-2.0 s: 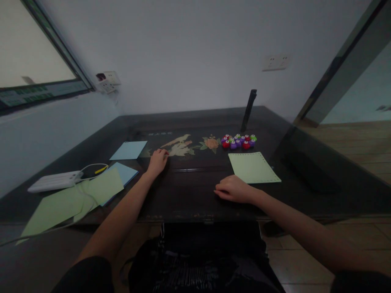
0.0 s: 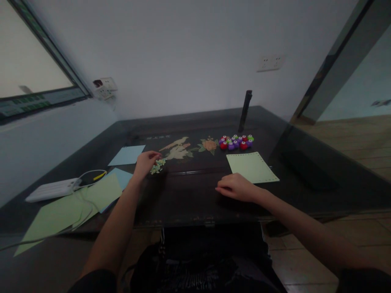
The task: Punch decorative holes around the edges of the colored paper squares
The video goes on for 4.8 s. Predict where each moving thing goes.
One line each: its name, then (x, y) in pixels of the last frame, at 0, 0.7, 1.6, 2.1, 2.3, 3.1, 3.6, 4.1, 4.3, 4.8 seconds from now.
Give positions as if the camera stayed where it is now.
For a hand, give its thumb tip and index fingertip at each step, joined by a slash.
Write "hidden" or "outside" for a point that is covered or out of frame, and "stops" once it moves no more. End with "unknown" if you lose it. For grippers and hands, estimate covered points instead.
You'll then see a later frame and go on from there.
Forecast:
green paper square with punched edges: (252, 167) (252, 167) (242, 167) (218, 169) (214, 170) (198, 173) stops
stack of green paper squares: (252, 168) (252, 168) (242, 168) (218, 170) (214, 170) (198, 174) stops
left hand: (159, 156)/(161, 156) (200, 155)/(208, 154) (216, 158)/(221, 157) (193, 162)/(198, 160) (189, 164)/(194, 161) (173, 172)/(178, 165) (201, 150)/(205, 150) (236, 140)/(233, 137) (235, 140)/(233, 136) (233, 142)/(233, 137)
right hand: (217, 189)/(224, 194) (276, 158)/(274, 155) (263, 161)/(260, 159) (237, 162)/(236, 160) (232, 163)/(231, 161) (217, 171)/(217, 167) (246, 136)/(244, 136) (242, 136)/(239, 134) (238, 137)/(235, 135) (234, 138)/(233, 135)

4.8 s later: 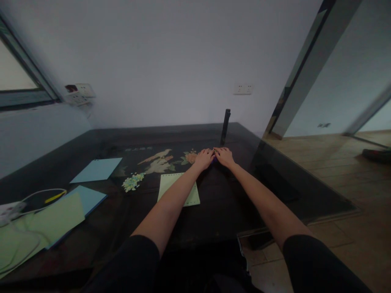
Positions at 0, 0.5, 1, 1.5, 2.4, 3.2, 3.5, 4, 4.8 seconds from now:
bunch of colorful mini craft punches: (214, 155) (193, 156) (173, 161) stops
left hand: (214, 156)/(214, 151) (193, 157)/(195, 152) (172, 161)/(175, 156) (172, 160)/(174, 154) (171, 159)/(173, 152) (191, 234)/(182, 235) (185, 212)/(188, 204) (179, 207)/(182, 204) (181, 211)/(179, 209)
right hand: (215, 152)/(214, 148) (196, 154)/(197, 151) (173, 157)/(175, 154) (172, 157)/(173, 154) (173, 160)/(174, 150) (198, 232)/(207, 226) (201, 207)/(200, 201) (196, 203)/(192, 200) (198, 198)/(202, 200)

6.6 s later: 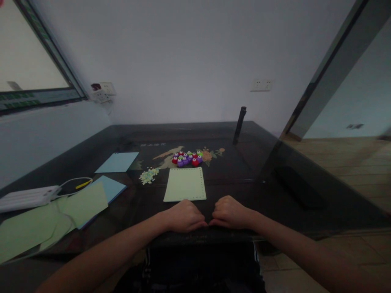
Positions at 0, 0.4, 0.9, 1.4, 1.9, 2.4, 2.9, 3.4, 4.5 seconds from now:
green paper square with punched edges: (185, 184) (185, 184) (185, 184) (185, 184) (185, 184) (185, 184) (184, 186) (185, 185) (187, 171)
left hand: (205, 225)/(197, 225) (204, 221)/(196, 223) (204, 219)/(196, 222) (205, 220)/(196, 222) (194, 178)/(193, 180) (178, 176)/(179, 168) (177, 177)/(179, 168) (175, 176)/(177, 168) (176, 162)/(173, 158)
right hand: (210, 224)/(219, 220) (210, 220)/(218, 219) (210, 219)/(217, 219) (209, 218)/(217, 218) (210, 176)/(212, 180) (196, 175)/(197, 167) (196, 176)/(198, 167) (196, 176)/(197, 168) (198, 169)/(198, 167)

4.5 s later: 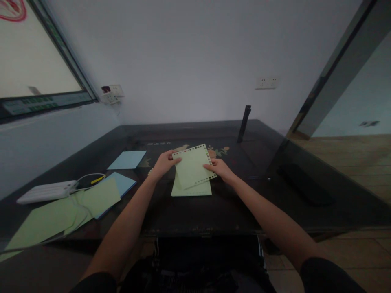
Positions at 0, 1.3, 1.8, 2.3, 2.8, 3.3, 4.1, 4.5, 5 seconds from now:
green paper square with punched edges: (194, 166) (176, 146) (177, 146) (174, 145) (177, 145) (181, 146) (209, 148) stops
purple mini craft punch: hidden hidden hidden hidden (206, 158) (208, 154) (224, 167) stops
left hand: (182, 159)/(180, 156) (184, 159)/(182, 160) (185, 160)/(184, 161) (183, 158)/(181, 158) (184, 159)/(181, 159) (186, 161)/(184, 162) (211, 166)/(209, 169) stops
right hand: (203, 166)/(203, 165) (211, 156)/(210, 160) (205, 155)/(207, 156) (204, 156)/(206, 156) (203, 157)/(205, 156) (206, 153)/(208, 153) (225, 166)/(224, 163) stops

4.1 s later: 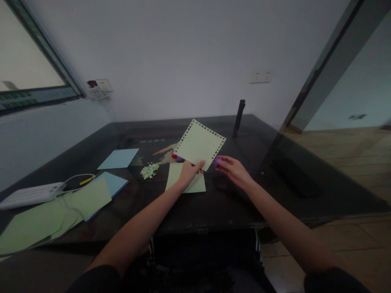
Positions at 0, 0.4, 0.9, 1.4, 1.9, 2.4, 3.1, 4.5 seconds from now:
green paper square with punched edges: (200, 144) (201, 146) (202, 145) (201, 146) (202, 146) (205, 146) stops
left hand: (205, 162)/(203, 165) (206, 164)/(205, 165) (207, 165)/(205, 166) (207, 166)/(205, 168) (207, 166)/(205, 170) (209, 168)/(206, 170) (208, 168)/(205, 175) (208, 169)/(205, 174)
right hand: (218, 162)/(218, 159) (218, 163)/(217, 160) (218, 164)/(216, 160) (215, 165)/(215, 160) (215, 166)/(215, 161) (213, 170)/(215, 164) stops

